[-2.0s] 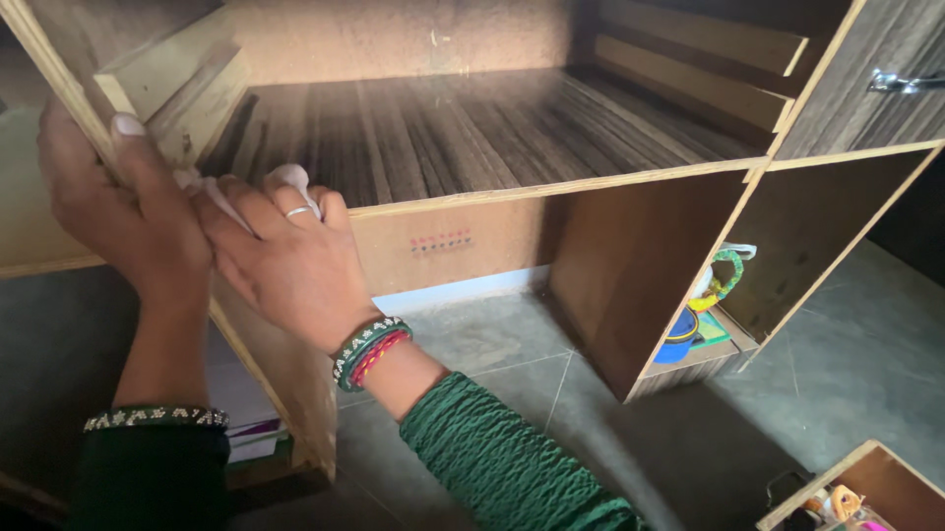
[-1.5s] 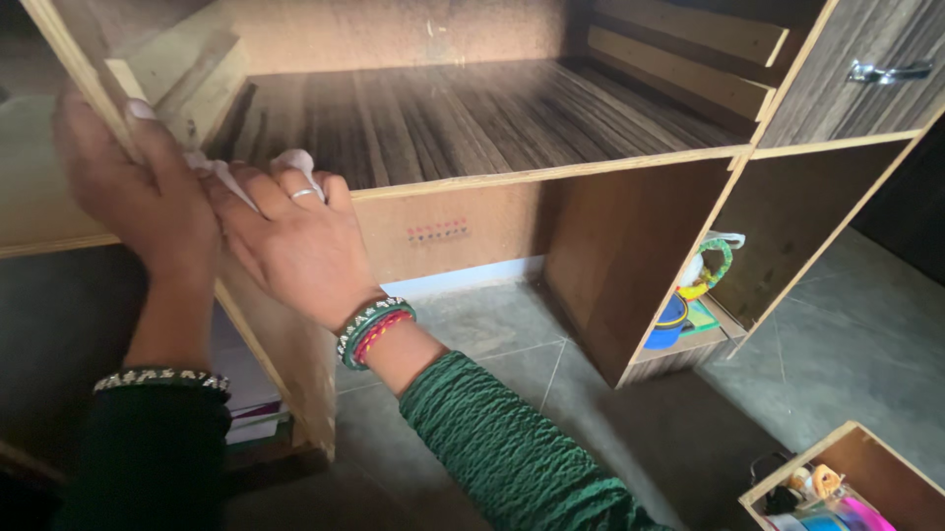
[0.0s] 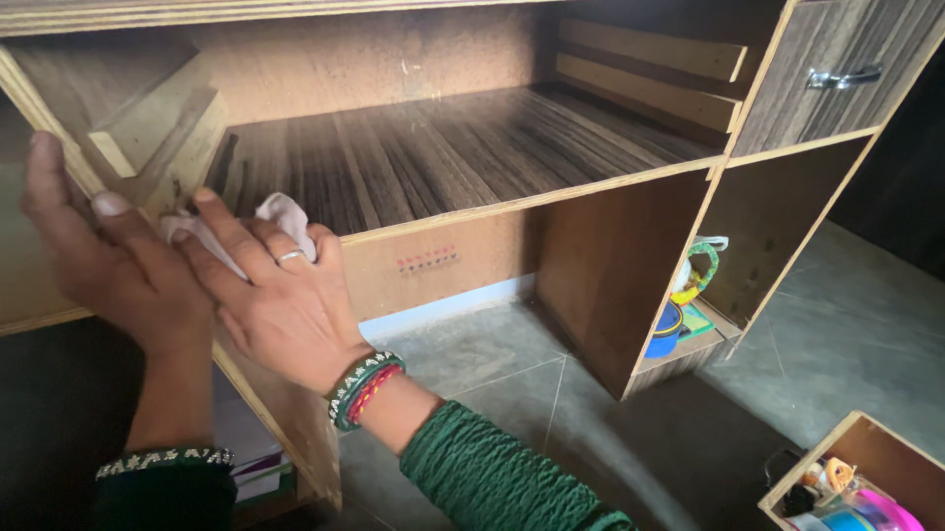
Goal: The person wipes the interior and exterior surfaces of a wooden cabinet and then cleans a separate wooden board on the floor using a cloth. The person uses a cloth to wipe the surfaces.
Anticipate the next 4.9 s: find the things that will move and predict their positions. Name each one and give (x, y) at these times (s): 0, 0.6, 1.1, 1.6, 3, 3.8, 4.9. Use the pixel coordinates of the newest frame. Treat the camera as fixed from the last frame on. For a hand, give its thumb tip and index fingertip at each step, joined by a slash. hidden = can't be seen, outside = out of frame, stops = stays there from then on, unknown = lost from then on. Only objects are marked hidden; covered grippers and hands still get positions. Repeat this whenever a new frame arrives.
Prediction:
pale pink cloth: (248, 229) (250, 229) (293, 231) (460, 199) (688, 155) (690, 164) (498, 207)
left hand: (99, 199)/(55, 150) (118, 220)/(79, 179) (196, 241)/(173, 205) (438, 202)/(435, 201) (696, 157)/(677, 157) (680, 180)/(657, 160) (478, 236)/(466, 199)
right hand: (230, 307)/(188, 243) (234, 291)/(196, 234) (297, 288)/(259, 230) (425, 269)/(415, 222) (654, 215)/(654, 169) (638, 233)/(658, 169) (464, 271)/(466, 212)

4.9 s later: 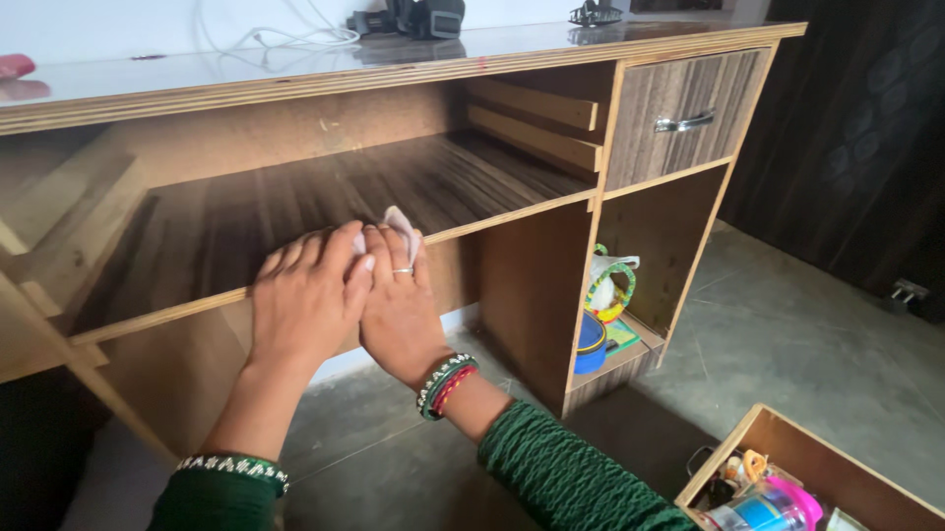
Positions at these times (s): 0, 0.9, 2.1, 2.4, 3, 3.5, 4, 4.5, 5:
pale pink cloth: (387, 232) (167, 280) (48, 332) (62, 334) (94, 327) (262, 286) (416, 237) (512, 207) (493, 183)
left hand: (367, 258)/(355, 226) (166, 333)/(139, 271) (194, 333)/(194, 288) (201, 318)/(199, 287) (245, 308)/(243, 275) (376, 276)/(372, 245) (517, 236)/(519, 201) (612, 222)/(615, 186) (589, 148)/(582, 114)
right hand: (363, 291)/(360, 238) (146, 386)/(131, 307) (180, 374)/(152, 328) (192, 363)/(162, 323) (192, 350)/(166, 342) (330, 307)/(309, 269) (456, 271)/(453, 233) (544, 237)/(542, 205) (545, 180)/(571, 118)

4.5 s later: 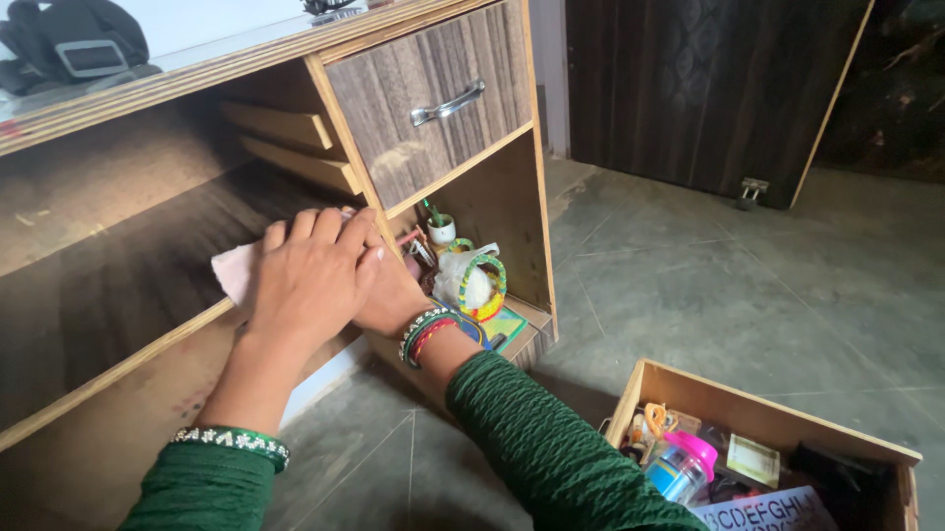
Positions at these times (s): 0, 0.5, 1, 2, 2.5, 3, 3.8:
pale pink cloth: (244, 271) (227, 241) (213, 216) (226, 211) (234, 208) (187, 228) outside
left hand: (376, 253)/(367, 208) (294, 178)/(280, 134) (290, 219)/(262, 188) (292, 223)/(271, 183) (296, 224)/(302, 208) (252, 238)/(237, 226) outside
right hand: (317, 286)/(304, 248) (296, 217)/(298, 133) (294, 242)/(283, 149) (250, 221)/(258, 172) (240, 224)/(253, 165) (181, 226)/(235, 193) outside

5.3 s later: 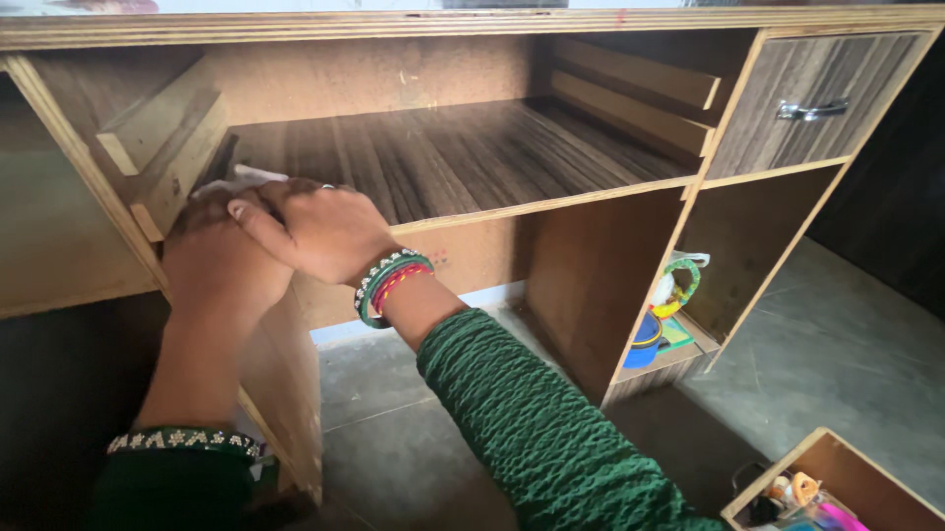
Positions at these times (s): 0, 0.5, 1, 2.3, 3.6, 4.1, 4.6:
pale pink cloth: (239, 180) (293, 182) (467, 155) (595, 135) (573, 138) (544, 139) (475, 148)
left hand: (279, 209)/(257, 200) (344, 209)/(324, 185) (510, 183)/(490, 160) (631, 165)/(627, 152) (622, 145)/(599, 165) (600, 158)/(590, 145) (497, 150)/(488, 139)
right hand: (239, 211)/(263, 205) (331, 214)/(336, 191) (518, 172)/(518, 159) (646, 145)/(646, 99) (675, 133)/(658, 97) (613, 161)/(622, 125) (516, 186)/(523, 160)

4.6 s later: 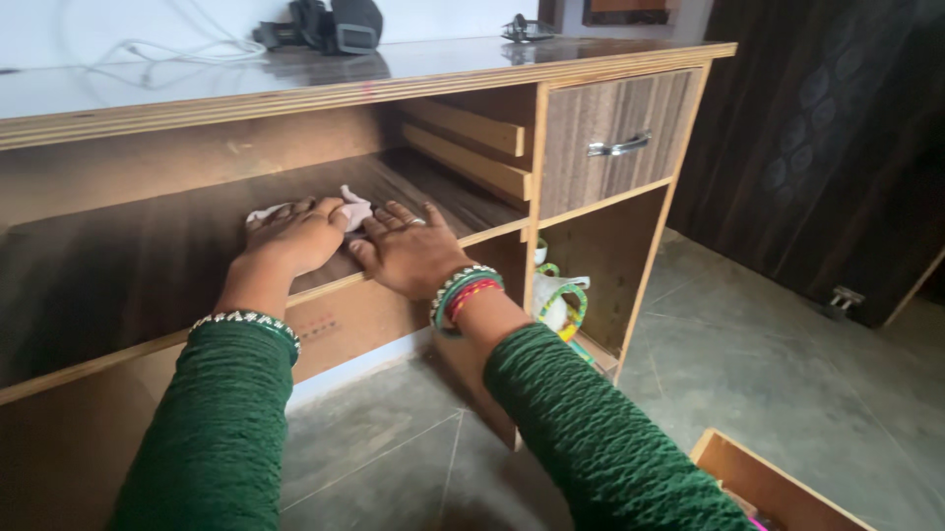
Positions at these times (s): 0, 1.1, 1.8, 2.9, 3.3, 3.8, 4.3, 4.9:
pale pink cloth: (322, 211) (72, 282) (73, 302) (457, 195) (470, 187) (452, 185) (458, 194) (358, 218)
left hand: (342, 211)/(338, 199) (92, 292)/(61, 270) (155, 311)/(120, 287) (485, 215)/(480, 196) (496, 203)/(497, 199) (493, 194)/(487, 179) (492, 207)/(492, 188) (382, 219)/(375, 204)
right hand: (357, 248)/(369, 218) (100, 339)/(121, 294) (165, 339)/(91, 291) (496, 266)/(503, 201) (503, 253)/(514, 192) (497, 259)/(513, 195) (492, 273)/(515, 198) (467, 263)/(491, 205)

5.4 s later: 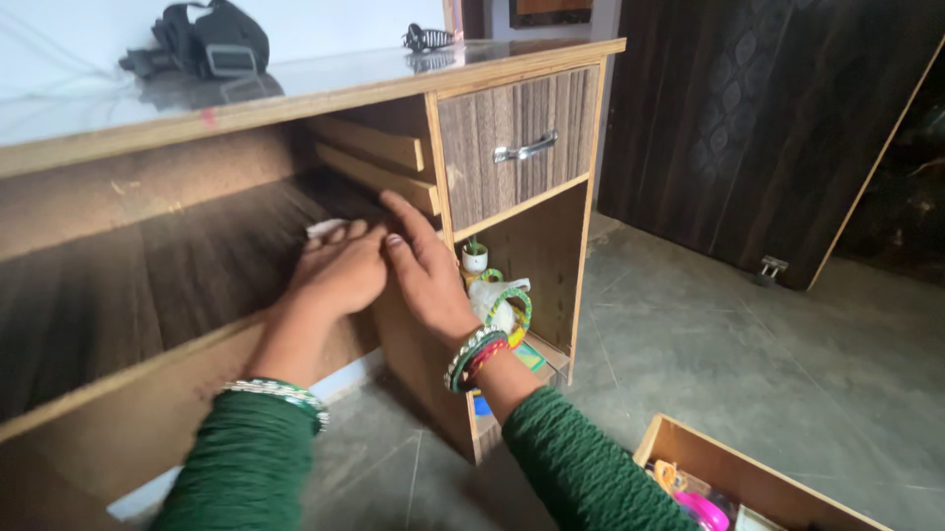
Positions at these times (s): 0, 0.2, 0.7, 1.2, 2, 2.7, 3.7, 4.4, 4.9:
pale pink cloth: (328, 229) (346, 228) (312, 215) (248, 234) outside outside (114, 335) outside outside
left hand: (382, 247)/(382, 227) (408, 239)/(396, 209) (362, 214)/(343, 218) (271, 229)/(259, 212) outside outside (171, 359)/(152, 325) (15, 452)/(2, 420) outside
right hand: (391, 240)/(389, 193) (360, 223)/(346, 210) (333, 202)/(349, 185) (304, 245)/(320, 210) outside/(25, 297) outside (169, 390)/(119, 309) (58, 441)/(11, 400) outside

